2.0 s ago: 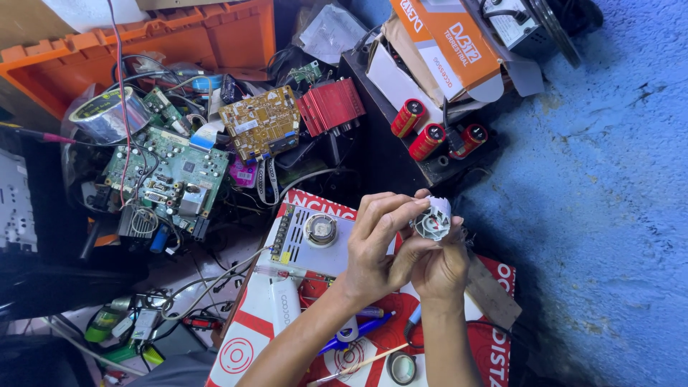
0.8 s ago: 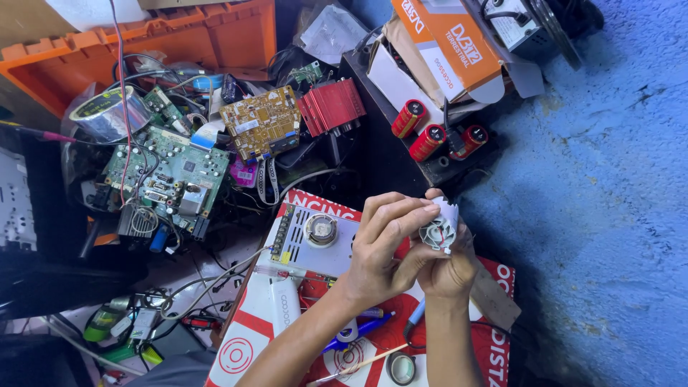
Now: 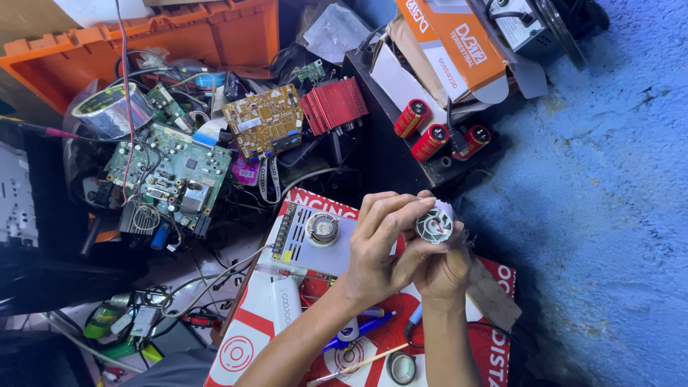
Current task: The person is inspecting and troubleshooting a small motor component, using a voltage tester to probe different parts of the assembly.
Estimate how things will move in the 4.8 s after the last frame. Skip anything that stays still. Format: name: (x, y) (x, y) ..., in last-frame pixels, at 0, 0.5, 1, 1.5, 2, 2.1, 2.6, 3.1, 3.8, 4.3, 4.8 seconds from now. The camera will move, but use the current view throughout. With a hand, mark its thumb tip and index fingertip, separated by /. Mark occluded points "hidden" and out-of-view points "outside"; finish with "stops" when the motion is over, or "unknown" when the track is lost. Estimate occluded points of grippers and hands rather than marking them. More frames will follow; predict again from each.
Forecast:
small motor in white cylindrical housing: (436, 223) (436, 221) (435, 219) (435, 220) (445, 234) (445, 233) (447, 235) (447, 233) (442, 226) stops
left hand: (446, 245)/(429, 198) (446, 245)/(429, 198) (444, 242)/(427, 194) (445, 242)/(427, 196) (458, 262)/(434, 211) (456, 260)/(432, 210) (459, 262)/(435, 211) (458, 259)/(437, 210) (453, 249)/(432, 203) stops
right hand: (458, 228)/(437, 206) (456, 225)/(439, 207) (457, 223)/(448, 209) (456, 227)/(435, 207) (478, 230)/(440, 206) (476, 233)/(438, 208) (481, 232)/(443, 210) (478, 231)/(455, 219) (469, 225)/(446, 214) (466, 220)/(448, 210) (463, 218)/(446, 211)

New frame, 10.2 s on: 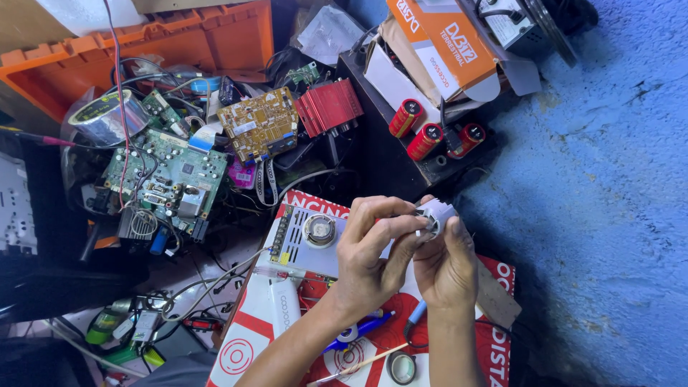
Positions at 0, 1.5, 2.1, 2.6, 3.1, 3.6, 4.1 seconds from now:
small motor in white cylindrical housing: (433, 218) (452, 226) (442, 228) (440, 230) (440, 222) (406, 233) (404, 247)
left hand: (424, 232)/(424, 218) (433, 258)/(433, 249) (414, 243)/(417, 212) (414, 248)/(419, 212) (363, 214)/(366, 208) (317, 311)/(319, 308) (347, 322)/(346, 318)
right hand: (455, 219)/(438, 206) (478, 216)/(436, 206) (455, 242)/(446, 230) (449, 244)/(445, 235) (455, 228)/(450, 216) (406, 241)/(413, 223) (405, 257)/(408, 240)

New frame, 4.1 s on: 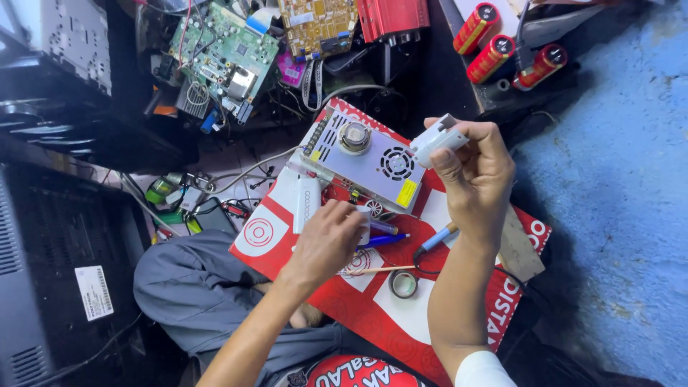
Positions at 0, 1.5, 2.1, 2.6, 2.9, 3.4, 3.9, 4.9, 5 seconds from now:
small motor in white cylindrical housing: (436, 142) (472, 127) (481, 124) (488, 132) (506, 145) (507, 138) (508, 122) (408, 139) (409, 136)
purple voltage tester screwdriver: (381, 226) (363, 110) (379, 68) (354, 82) (377, 106) (395, 125) (407, 138) (325, 176) (326, 181)
left hand: (363, 228)/(363, 224) (341, 109)/(342, 87) (395, 79)/(391, 77) (406, 102)/(405, 97) (430, 124)/(421, 114) (450, 143)/(444, 130) (476, 135)/(458, 129) (379, 166)/(375, 158) (383, 168)/(378, 158)
right hand: (435, 149)/(443, 138) (498, 135)/(497, 116) (466, 139)/(488, 119) (470, 153)/(497, 134) (481, 161)/(518, 156) (486, 152)/(524, 144) (534, 136)/(551, 94) (398, 158)/(413, 124) (403, 157)/(414, 125)

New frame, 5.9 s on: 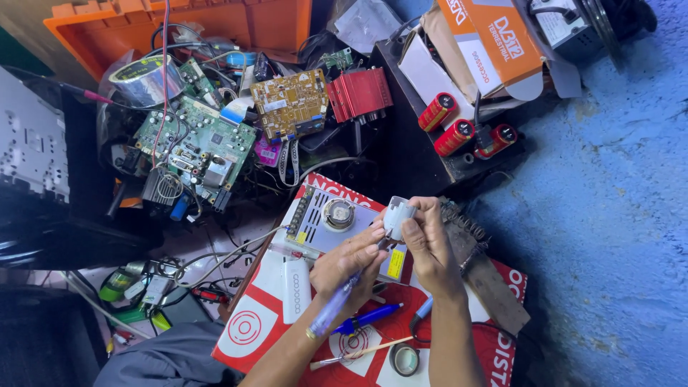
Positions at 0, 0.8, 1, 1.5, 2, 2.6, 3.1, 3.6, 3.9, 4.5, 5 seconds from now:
small motor in white cylindrical housing: (398, 220) (403, 224) (401, 222) (394, 223) (389, 220) (386, 223) (386, 223) (386, 222) (385, 225) (384, 232) (383, 232)
purple voltage tester screwdriver: (340, 298) (363, 309) (362, 305) (344, 300) (332, 293) (331, 295) (337, 303) (323, 273) (317, 264) (318, 296) (321, 300)
left hand: (388, 252)/(379, 249) (404, 259)/(403, 257) (402, 257)/(398, 256) (389, 255)/(380, 252) (379, 251)/(370, 247) (380, 247)/(373, 245) (385, 252)/(372, 247) (368, 245)/(362, 239) (366, 243)/(362, 237) (369, 269)/(360, 259) (374, 269)/(364, 255)
right hand: (407, 223)/(402, 213) (422, 205)/(402, 221) (426, 205)/(403, 220) (413, 207)/(399, 224) (404, 210)/(398, 223) (402, 206)/(393, 222) (401, 209)/(395, 224) (402, 208)/(395, 223) (401, 209)/(394, 224) (404, 214)/(397, 234) (402, 213)/(395, 234)

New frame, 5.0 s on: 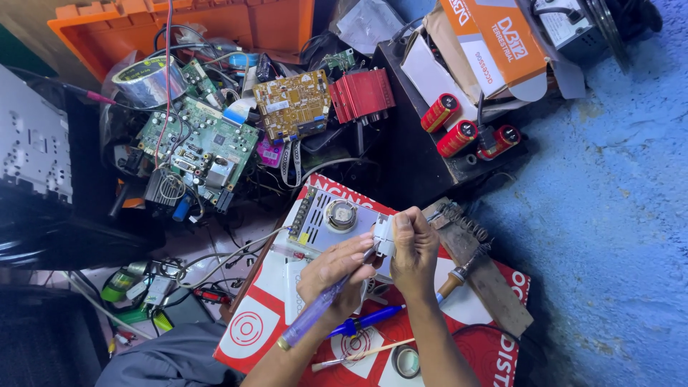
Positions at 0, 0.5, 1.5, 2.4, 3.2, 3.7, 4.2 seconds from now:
small motor in white cylindrical housing: (384, 235) (392, 221) (382, 224) (387, 248) stops
purple voltage tester screwdriver: (320, 304) (333, 306) (329, 286) (323, 311) (319, 310) (320, 302) (316, 300)
left hand: (374, 274)/(364, 259) (374, 274)/(364, 253) (349, 244)/(341, 226) (383, 279)/(362, 272) (375, 272)/(361, 271) (373, 267)/(359, 265) (371, 266)/(359, 260)
right hand: (403, 216)/(396, 237) (420, 208)/(400, 220) (395, 211)/(374, 226) (390, 225)/(394, 244) (382, 227)/(391, 245) (382, 224)/(391, 243) (382, 221)/(391, 242)

